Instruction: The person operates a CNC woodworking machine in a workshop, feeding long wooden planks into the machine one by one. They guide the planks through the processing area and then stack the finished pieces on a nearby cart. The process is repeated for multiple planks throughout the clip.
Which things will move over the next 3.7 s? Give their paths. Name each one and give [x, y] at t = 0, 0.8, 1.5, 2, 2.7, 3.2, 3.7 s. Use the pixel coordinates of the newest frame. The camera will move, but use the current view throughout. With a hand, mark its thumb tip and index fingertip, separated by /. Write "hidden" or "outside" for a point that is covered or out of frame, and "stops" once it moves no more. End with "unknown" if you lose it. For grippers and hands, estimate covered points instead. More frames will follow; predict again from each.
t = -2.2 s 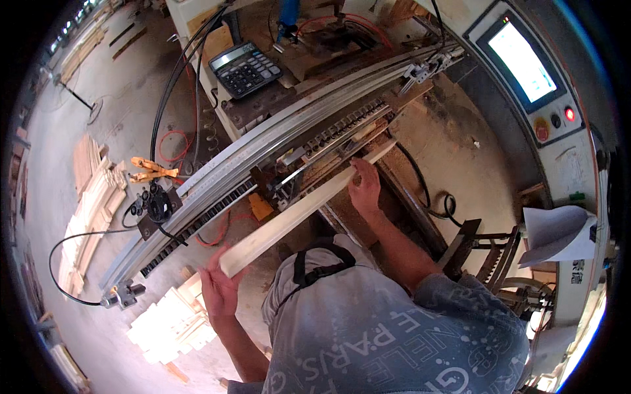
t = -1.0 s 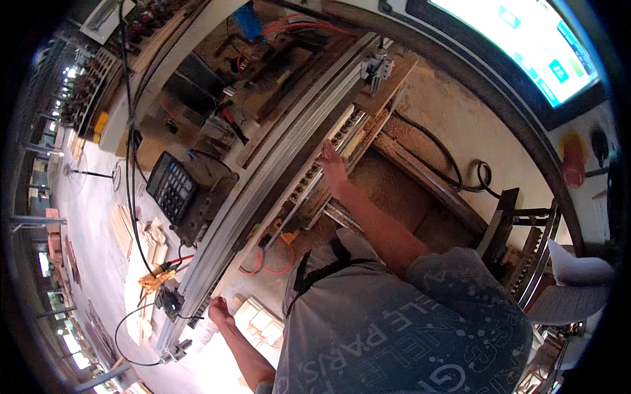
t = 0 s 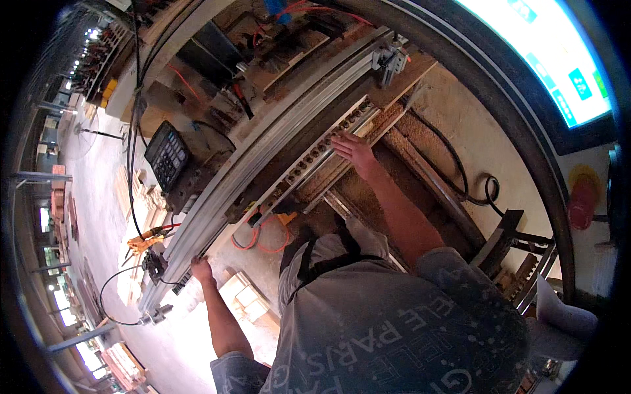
long pale wooden plank: [279, 181] [278, 189] [278, 189] [278, 189] [278, 189] [289, 178] [287, 198]
left hand: [203, 257]/[203, 257] [178, 295]/[169, 281] outside outside [175, 284]/[172, 274] [214, 254]/[223, 253] [216, 276]/[219, 267]
right hand: [343, 139]/[340, 131] [377, 231]/[379, 229] [365, 272]/[368, 267] [358, 254]/[361, 254] [315, 154]/[324, 142] [313, 158]/[324, 145] [342, 140]/[328, 139]

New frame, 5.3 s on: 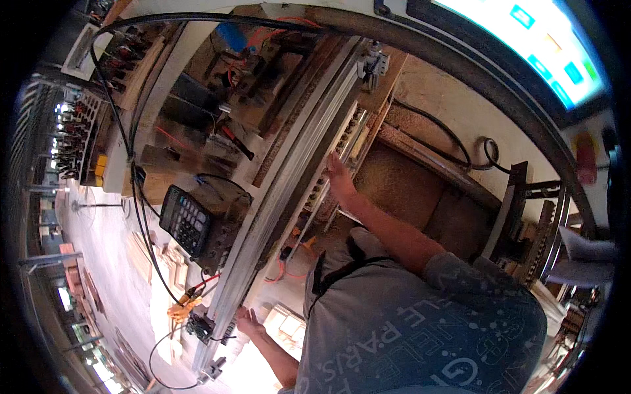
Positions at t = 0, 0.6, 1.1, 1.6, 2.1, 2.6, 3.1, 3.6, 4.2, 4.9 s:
long pale wooden plank: [301, 209] [301, 212] [299, 207] [297, 217] [285, 232] [288, 223] [290, 220] [299, 215] [301, 215] [324, 253]
left hand: [241, 308]/[238, 304] [243, 308]/[240, 305] [258, 295]/[246, 293] [256, 285]/[246, 283] [254, 291]/[245, 290] [255, 290]/[245, 288] [255, 298]/[245, 293] [244, 303]/[247, 301] [244, 306]/[248, 301] [275, 349]/[273, 341]
right hand: [335, 162]/[335, 149] [331, 170]/[331, 154] [362, 175]/[358, 173] [412, 240]/[416, 238] [374, 263]/[376, 265] [402, 263]/[404, 260] [357, 185]/[352, 182] [322, 181]/[328, 163] [328, 177]/[328, 166] [347, 219]/[340, 213]

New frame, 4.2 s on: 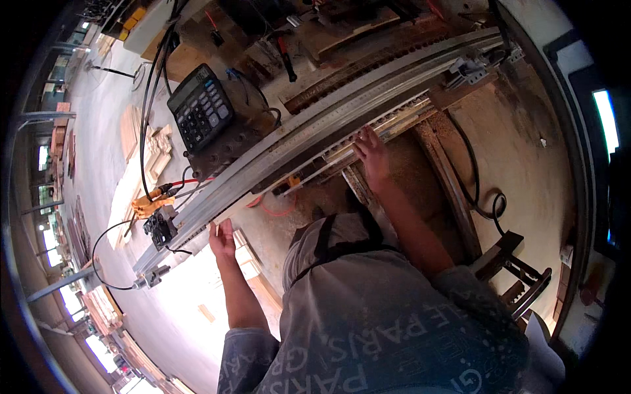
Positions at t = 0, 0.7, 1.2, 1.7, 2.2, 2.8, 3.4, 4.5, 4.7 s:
long pale wooden plank: [314, 160] [321, 208] [362, 294] [393, 333] [425, 385] [429, 384] [429, 384] [429, 384] hidden
long pale wooden plank: hidden hidden hidden [450, 376] [450, 376] [448, 373] [437, 368] [386, 270] [370, 225]
left hand: [212, 223]/[217, 219] [224, 281]/[224, 271] [226, 275]/[230, 264] [252, 289]/[259, 280] [400, 357]/[401, 352] [443, 358]/[442, 351] [421, 362]/[421, 358] [269, 312]/[268, 302] [260, 296]/[257, 285]
right hand: [363, 139]/[366, 128] [363, 189]/[359, 180] [355, 321]/[358, 305] [379, 361]/[385, 351] [428, 387]/[426, 386] outside/[427, 393] [442, 393]/[447, 387] [401, 289]/[394, 282] [363, 247]/[360, 241]

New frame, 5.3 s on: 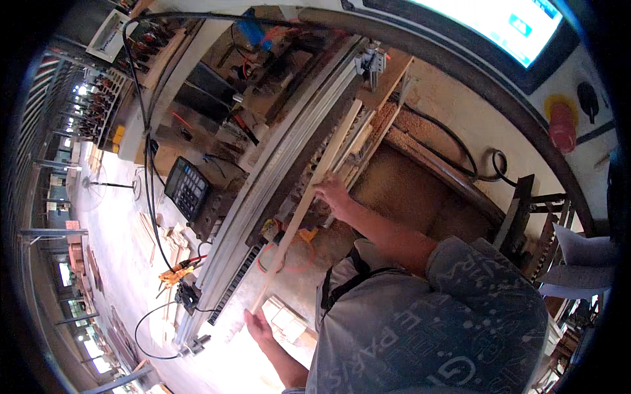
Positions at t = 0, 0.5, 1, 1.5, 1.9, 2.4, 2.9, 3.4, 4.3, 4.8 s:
long pale wooden plank: [309, 196] [295, 191] [296, 197] [294, 200] [291, 207] [282, 214] [290, 205] [294, 201] [293, 212] [285, 223]
left hand: [246, 313]/[249, 308] [228, 294]/[228, 291] [233, 292]/[232, 290] [241, 285]/[235, 282] [245, 281]/[235, 277] [244, 277]/[235, 274] [245, 279]/[236, 277] [234, 283]/[230, 279] [243, 282]/[242, 280] [244, 284]/[242, 280]
right hand: [312, 188]/[319, 175] [314, 169]/[324, 151] [322, 166]/[331, 144] [346, 158]/[342, 158] [386, 245]/[389, 244] [390, 262]/[393, 261] [381, 234]/[381, 235] [332, 162]/[337, 150] [316, 176]/[317, 159] [339, 148]/[331, 149]

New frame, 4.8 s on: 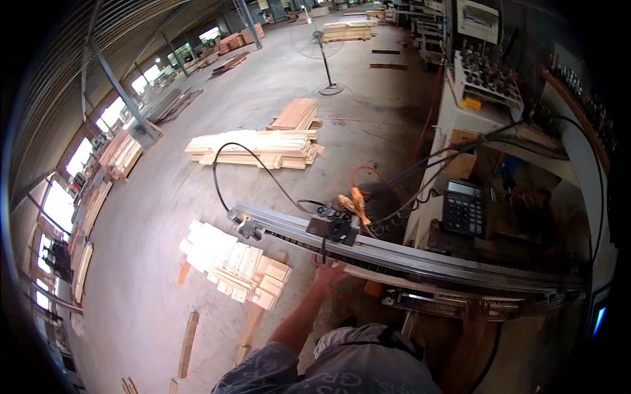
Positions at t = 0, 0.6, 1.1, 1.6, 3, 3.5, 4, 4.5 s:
long pale wooden plank: [419, 288] [430, 317] [440, 289] [439, 289] [425, 281] stops
left hand: [344, 264]/[343, 259] [314, 294]/[318, 295] [330, 256]/[331, 254] [331, 256]/[327, 252] [318, 346]/[319, 344] [298, 349]/[300, 347] [300, 329]/[302, 328] [322, 278]/[323, 275]
right hand: [490, 307]/[485, 299] [482, 312]/[480, 303] [487, 299]/[488, 297] [481, 300]/[492, 299] [408, 358]/[410, 359] [395, 351]/[394, 349] [382, 349]/[379, 350] [456, 321]/[455, 316]

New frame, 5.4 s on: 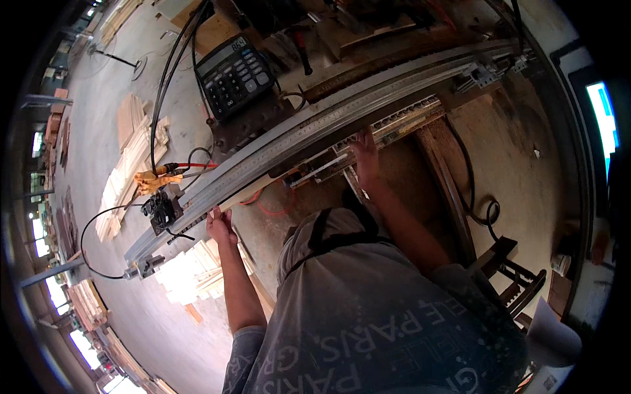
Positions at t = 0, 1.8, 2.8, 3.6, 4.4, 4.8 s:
long pale wooden plank: [315, 157] [322, 163] [321, 154] [319, 144] [327, 143] [313, 150]
left hand: [216, 208]/[215, 206] [212, 239]/[214, 233] [216, 213]/[209, 215] [234, 200]/[233, 199] [241, 194]/[242, 190] [232, 200]/[233, 196]
right hand: [352, 143]/[365, 126] [371, 148]/[382, 126] [383, 129]/[390, 115] [383, 152]/[380, 149] [359, 217]/[360, 216] [385, 249]/[385, 246]

